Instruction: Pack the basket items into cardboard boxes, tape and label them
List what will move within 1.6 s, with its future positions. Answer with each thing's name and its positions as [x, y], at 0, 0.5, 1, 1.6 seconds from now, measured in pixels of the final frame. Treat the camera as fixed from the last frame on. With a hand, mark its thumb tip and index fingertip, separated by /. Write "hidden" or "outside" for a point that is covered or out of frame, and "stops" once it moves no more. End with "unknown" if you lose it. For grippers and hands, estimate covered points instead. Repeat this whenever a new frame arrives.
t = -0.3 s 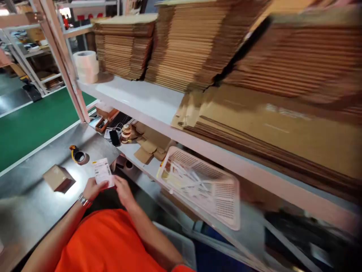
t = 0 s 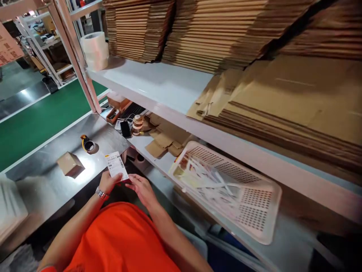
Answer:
white shipping label: [117, 166] [123, 168] [125, 165] [121, 169]
left hand: [124, 174]/[121, 175] [131, 175]/[128, 177] [134, 174]/[129, 174] [131, 176]/[127, 178]
right hand: [129, 175]/[127, 177] [137, 180]/[133, 180] [141, 178]/[136, 177] [135, 181]/[132, 180]

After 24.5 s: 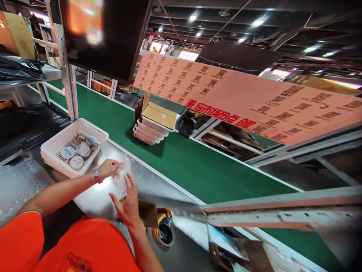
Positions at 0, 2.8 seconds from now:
small bubble wrap pouch: [121, 175] [110, 186]
left hand: [127, 161]/[117, 171] [100, 180]/[104, 182]
right hand: [114, 191]/[124, 177] [112, 181]/[114, 187]

